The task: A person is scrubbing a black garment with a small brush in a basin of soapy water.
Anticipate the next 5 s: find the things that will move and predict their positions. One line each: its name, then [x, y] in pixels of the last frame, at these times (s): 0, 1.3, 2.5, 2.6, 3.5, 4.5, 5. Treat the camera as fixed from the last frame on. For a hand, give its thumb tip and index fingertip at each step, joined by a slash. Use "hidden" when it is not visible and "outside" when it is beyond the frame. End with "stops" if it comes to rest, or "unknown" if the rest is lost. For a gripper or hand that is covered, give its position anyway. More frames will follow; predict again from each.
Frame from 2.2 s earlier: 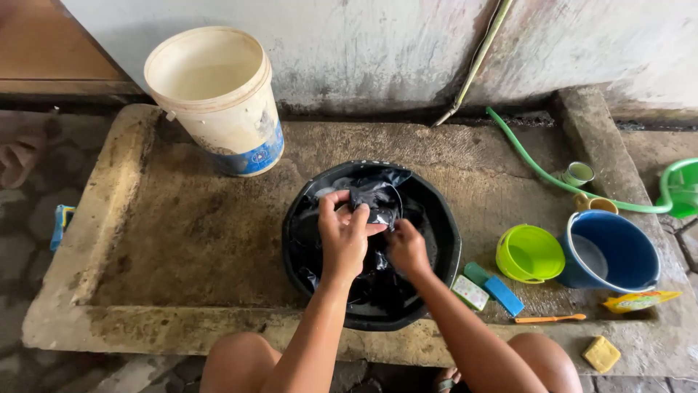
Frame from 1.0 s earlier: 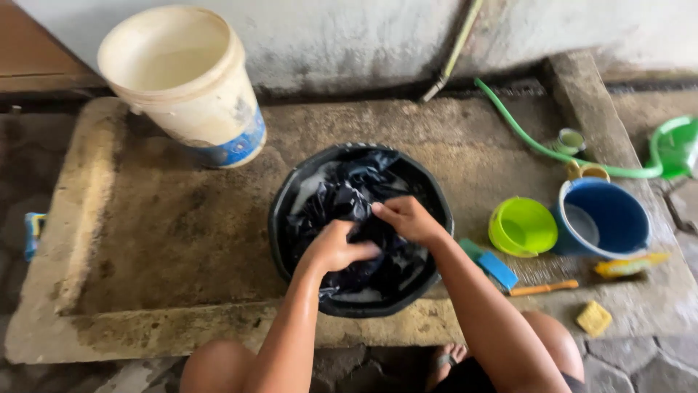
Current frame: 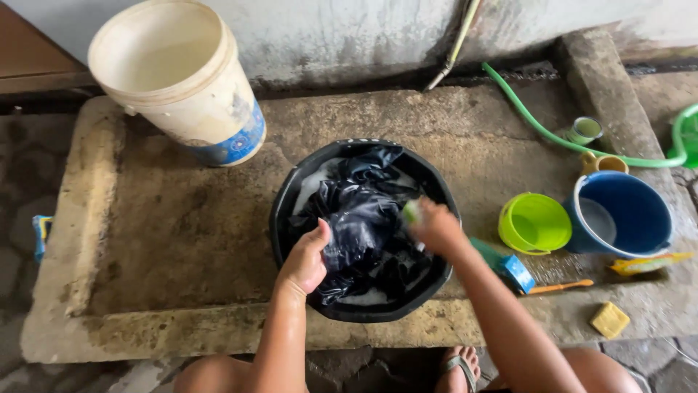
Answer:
black garment: [358, 224] [352, 214] [333, 232] [333, 231] [332, 234] [337, 243] [337, 243]
green and white scrub brush: [413, 216] [346, 239] [386, 214] [372, 211] [371, 213] [355, 206] [384, 204]
left hand: [324, 222]/[341, 229] [288, 235]/[341, 219] [286, 237]/[288, 238] [289, 238]/[288, 234] [290, 251]/[292, 248] [311, 277]/[314, 268] [310, 281]/[308, 267]
right hand: [412, 230]/[422, 203] [343, 262]/[347, 230] [375, 222]/[390, 199] [362, 220]/[378, 199] [364, 220]/[371, 196] [345, 216]/[347, 196] [381, 216]/[380, 196]

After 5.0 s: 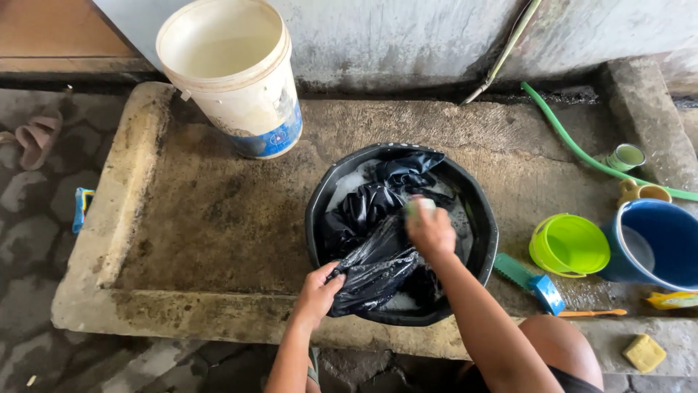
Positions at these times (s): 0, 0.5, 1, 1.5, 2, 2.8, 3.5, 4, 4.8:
black garment: [373, 240] [374, 231] [370, 224] [368, 232] [386, 233] [384, 229] [382, 231] [394, 230] [385, 228]
green and white scrub brush: [420, 209] [399, 219] [382, 232] [399, 230] [439, 230] [364, 261] [464, 235] stops
left hand: [344, 274]/[340, 261] [367, 255]/[369, 255] [337, 236]/[339, 229] [325, 232]/[327, 226] [372, 236]/[373, 242] [364, 283]/[354, 269] [437, 294]/[432, 273] [400, 215]/[372, 231] [339, 231]/[336, 227]
right hand: [416, 220]/[416, 200] [388, 228]/[395, 216] [377, 238]/[391, 220] [385, 241]/[405, 219] [433, 227]/[448, 215] [354, 264]/[349, 250] [421, 235]/[429, 225] [374, 240]/[369, 222] [361, 257]/[361, 237]

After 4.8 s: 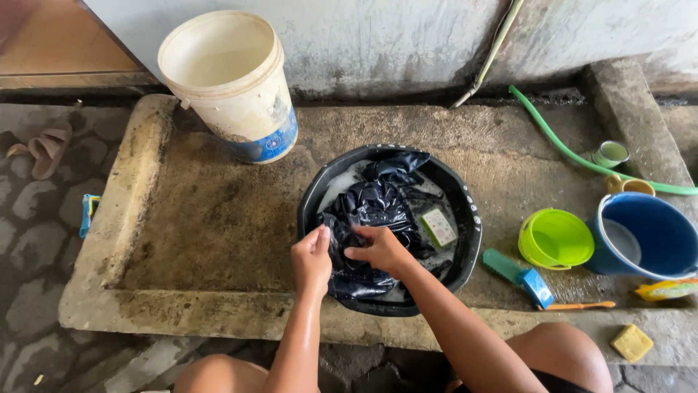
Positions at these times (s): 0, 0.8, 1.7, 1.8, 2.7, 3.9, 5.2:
black garment: [371, 224] [369, 229] [367, 223] [365, 225] [361, 233] [350, 232] [353, 228]
green and white scrub brush: [438, 227] [438, 227] [438, 227] [438, 227] [431, 224] [369, 221] [439, 221]
left hand: [326, 227]/[324, 225] [346, 207]/[345, 217] [333, 207]/[335, 207] [335, 206]/[334, 207] [301, 227]/[309, 224] [291, 239]/[293, 243] [385, 227]/[381, 230]
right hand: [348, 251]/[348, 234] [380, 241]/[379, 228] [364, 245]/[363, 248] [362, 241]/[362, 240] [420, 238]/[428, 230] [361, 235]/[361, 218] [398, 229]/[396, 232]

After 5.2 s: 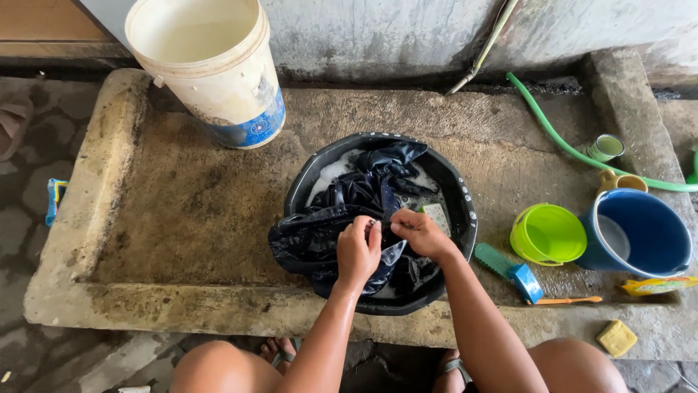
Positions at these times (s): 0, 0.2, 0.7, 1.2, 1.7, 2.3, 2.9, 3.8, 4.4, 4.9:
black garment: [344, 224] [347, 220] [360, 226] [360, 228] [355, 229] [370, 217] [356, 211] [354, 210] [346, 228] [369, 217]
green and white scrub brush: [433, 217] [433, 217] [432, 218] [430, 219] [429, 220] [324, 236] [354, 219] [351, 219] [373, 209] [324, 229]
left hand: [378, 224]/[374, 226] [363, 222]/[359, 225] [325, 229]/[318, 233] [322, 227]/[323, 232] [311, 239]/[286, 234] [297, 229]/[295, 227] [287, 234]/[287, 240] [302, 236]/[303, 235] [296, 228]/[317, 227] [284, 219]/[325, 211]
right hand: [391, 225]/[389, 228] [396, 222]/[395, 225] [409, 216]/[408, 218] [409, 210]/[409, 213] [412, 227]/[433, 216] [317, 254]/[315, 223] [351, 235]/[343, 217] [343, 237]/[340, 212] [383, 206]/[386, 198] [326, 242]/[338, 212]

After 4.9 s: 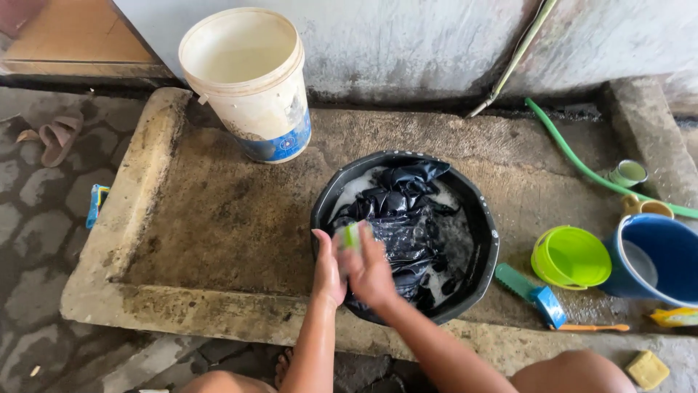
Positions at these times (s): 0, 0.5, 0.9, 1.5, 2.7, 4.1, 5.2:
black garment: [393, 229] [380, 235] [393, 230] [378, 235] [384, 227] [376, 236] [364, 235]
green and white scrub brush: [350, 238] [416, 225] [359, 246] [407, 225] [367, 242] [380, 217] [393, 227]
left hand: [312, 227]/[350, 223] [335, 240]/[339, 246] [336, 233]/[355, 239] [358, 249]/[360, 251] [332, 246]/[319, 230] [335, 221]/[334, 219] [355, 248]/[337, 246]
right hand: [350, 252]/[362, 223] [406, 235]/[417, 214] [354, 260]/[359, 228] [397, 236]/[402, 213] [362, 259]/[362, 230] [372, 236]/[387, 208] [381, 239]/[395, 219]

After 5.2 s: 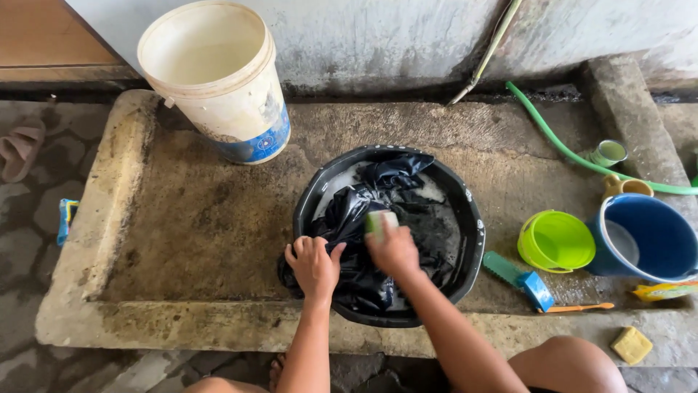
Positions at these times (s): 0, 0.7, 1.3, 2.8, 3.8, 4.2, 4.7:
black garment: [351, 235] [373, 231] [375, 230] [370, 225] [371, 235] stops
green and white scrub brush: [381, 224] [429, 232] [435, 220] [429, 223] [405, 233] [379, 237] [391, 248]
left hand: [343, 248]/[325, 248] [425, 199]/[417, 205] [323, 220]/[299, 201] [380, 287]/[357, 263] [345, 265]/[338, 269] [337, 284]/[330, 264] [330, 263]/[320, 247]
right hand: [369, 237]/[383, 216] [421, 226]/[428, 220] [433, 212]/[445, 205] [421, 237]/[429, 211] [405, 251]/[404, 239] [376, 252]/[377, 225] [387, 266]/[386, 238]

